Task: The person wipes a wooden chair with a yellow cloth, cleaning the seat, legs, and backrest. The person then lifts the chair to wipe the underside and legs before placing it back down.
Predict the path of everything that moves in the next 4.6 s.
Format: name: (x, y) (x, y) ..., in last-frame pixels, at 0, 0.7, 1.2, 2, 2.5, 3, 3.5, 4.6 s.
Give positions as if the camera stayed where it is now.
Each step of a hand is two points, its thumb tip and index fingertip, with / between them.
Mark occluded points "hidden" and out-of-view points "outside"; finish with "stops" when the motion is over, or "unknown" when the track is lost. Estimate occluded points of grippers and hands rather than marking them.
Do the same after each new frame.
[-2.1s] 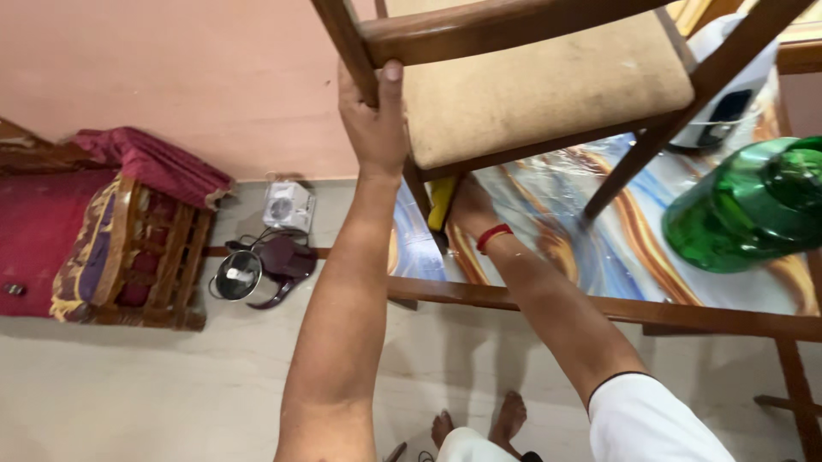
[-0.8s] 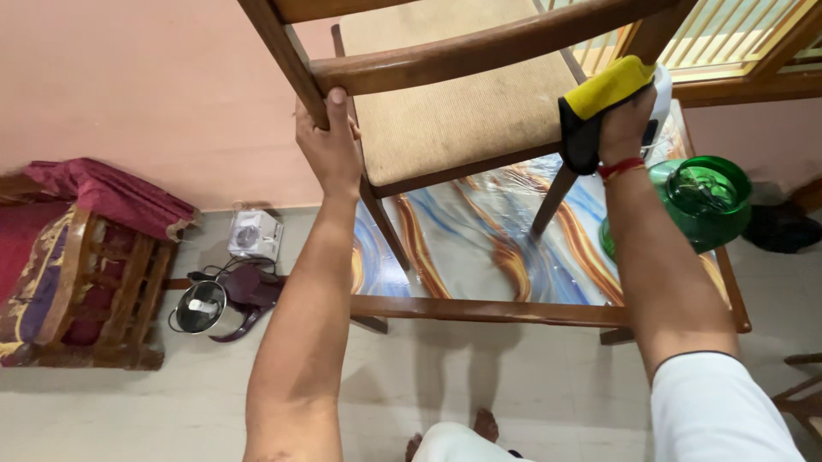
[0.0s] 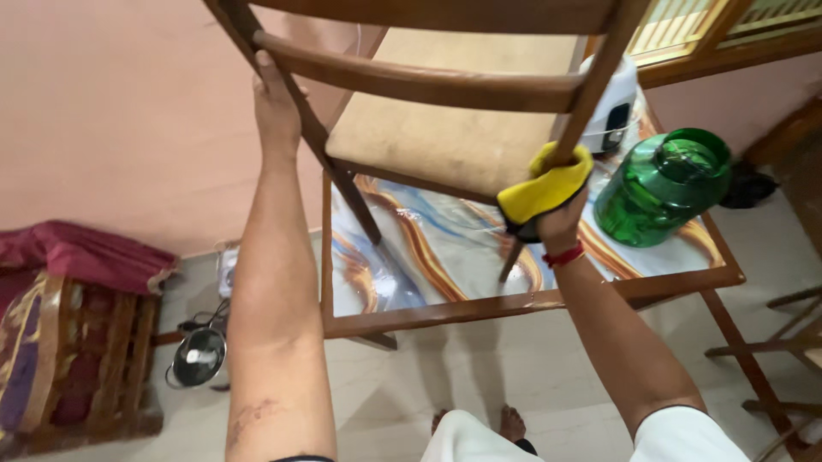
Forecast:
wooden chair with beige seat: (450, 115) (450, 110) (469, 84) (544, 72) (563, 57) (600, 23) (605, 15) (582, 18)
yellow and black cloth: (543, 193) (554, 138) (558, 53) (545, 172) (556, 92) (546, 70) (527, 137) (550, 67)
left hand: (260, 57)/(289, 71) outside (591, 31)/outside (561, 61)/(519, 48) (560, 59)/(521, 56) (573, 49)/(519, 37) (573, 46)/(516, 45) (573, 47)/(519, 35)
right hand: (550, 171)/(557, 152) (543, 129)/(551, 103) (551, 60)/(562, 36) (530, 204)/(530, 170) (543, 107)/(542, 77) (528, 73)/(530, 61) (509, 166)/(510, 165) (536, 67)/(534, 50)

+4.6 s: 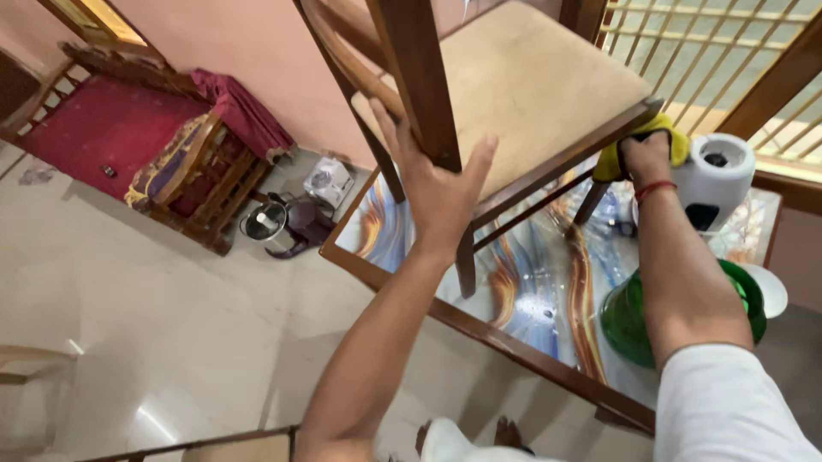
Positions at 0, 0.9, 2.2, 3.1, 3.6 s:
wooden chair with beige seat: (507, 115) (475, 135) (450, 144) (446, 142) (457, 147)
yellow and black cloth: (640, 144) (626, 207) (438, 210) (423, 205) (395, 141)
left hand: (485, 139)/(429, 105) (355, 98)/(324, 74) (359, 110)/(326, 76) (359, 109)/(324, 73) (327, 106)/(331, 75)
right hand: (622, 137)/(633, 118) (571, 215)/(589, 195) (410, 232)/(413, 201) (399, 217)/(392, 202) (381, 172)/(378, 137)

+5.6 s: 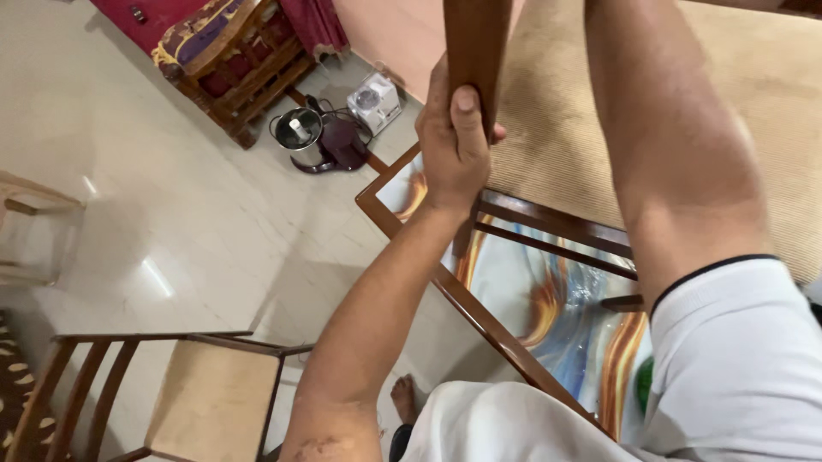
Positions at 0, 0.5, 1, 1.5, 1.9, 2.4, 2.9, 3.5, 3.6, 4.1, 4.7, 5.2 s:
wooden chair with beige seat: (591, 122) (639, 137) (649, 165) (638, 157) (622, 170) (619, 171) (626, 167) (626, 159) (635, 150) (641, 137) (617, 138) (617, 150)
yellow and black cloth: hidden (504, 47) (520, 119) (502, 38) (490, 187) (502, 171) (588, 254) (740, 269) (639, 244) (493, 24) (773, 155) (741, 234)
left hand: (465, 96)/(467, 47) (461, 81)/(460, 37) (472, 94)/(466, 44) (447, 92)/(475, 62) (480, 101)/(487, 48) (515, 132)/(471, 57) (500, 129)/(466, 70) (496, 123)/(457, 79) (493, 123)/(452, 78) (494, 151)/(474, 112) (490, 144)/(478, 126) (465, 129)/(450, 109)
right hand: outside outside (506, 142)/(517, 122) (486, 53)/(510, 6) (475, 182)/(488, 144) (449, 171)/(456, 154) (565, 269)/(566, 262) (685, 259)/(703, 230) (580, 267)/(594, 236) (427, 50)/outside outside (772, 228)/(732, 226)

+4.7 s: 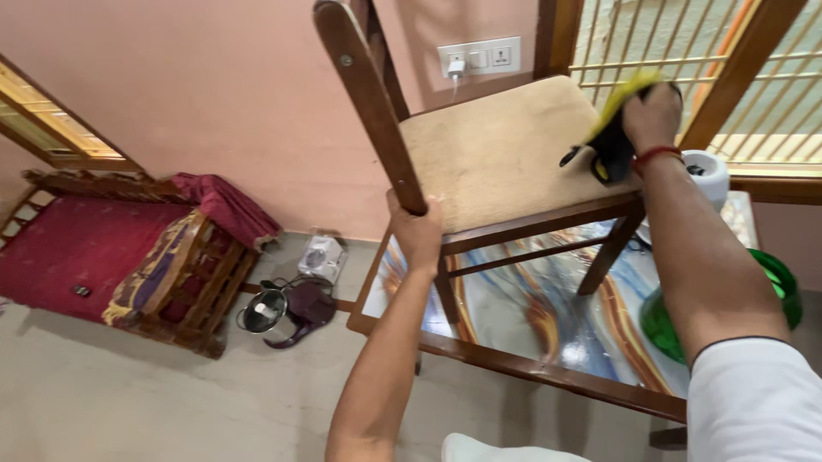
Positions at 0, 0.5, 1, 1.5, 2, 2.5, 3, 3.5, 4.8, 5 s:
wooden chair with beige seat: (507, 154) (516, 164) (543, 186) (546, 191) (554, 179) (556, 180) (552, 179) (549, 178) (545, 181) (538, 181)
yellow and black cloth: (616, 126) (633, 180) (621, 270) (639, 213) (625, 263) (702, 157) (681, 154) (616, 122) (597, 287) (627, 229)
left hand: (430, 197)/(415, 189) (408, 196)/(391, 188) (386, 144)/(376, 146) (458, 172)/(416, 150) (507, 183)/(477, 157) (508, 179)/(485, 154) (511, 180)/(486, 158) (509, 179)/(484, 157) (515, 184)/(493, 164) (516, 186)/(495, 164)
right hand: (633, 91)/(644, 87) (646, 166)/(624, 178) (638, 275)/(621, 252) (660, 178)/(662, 178) (613, 264)/(621, 247) (701, 153)/(717, 136) (684, 132)/(683, 124) (606, 110)/(611, 112) (591, 304)/(601, 277) (617, 229)/(623, 209)

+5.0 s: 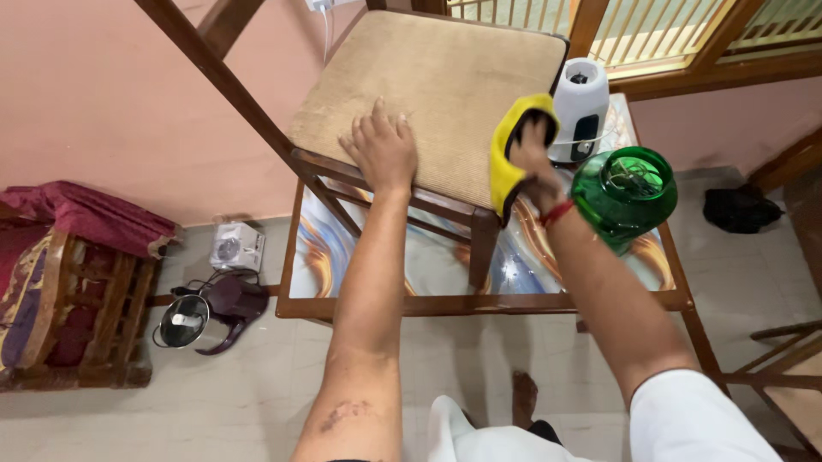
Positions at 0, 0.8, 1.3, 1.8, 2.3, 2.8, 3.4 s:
wooden chair with beige seat: (424, 109) (418, 106) (418, 107) (426, 107) (431, 100) (441, 90) (438, 92)
yellow and black cloth: (516, 144) (487, 225) (468, 235) (472, 269) (509, 208) (579, 67) (548, 87)
right hand: (508, 146)/(510, 125) (482, 242)/(499, 208) (476, 244)/(485, 219) (480, 272)/(479, 250) (512, 215)/(503, 198) (565, 54)/(562, 38) (548, 67)/(555, 50)

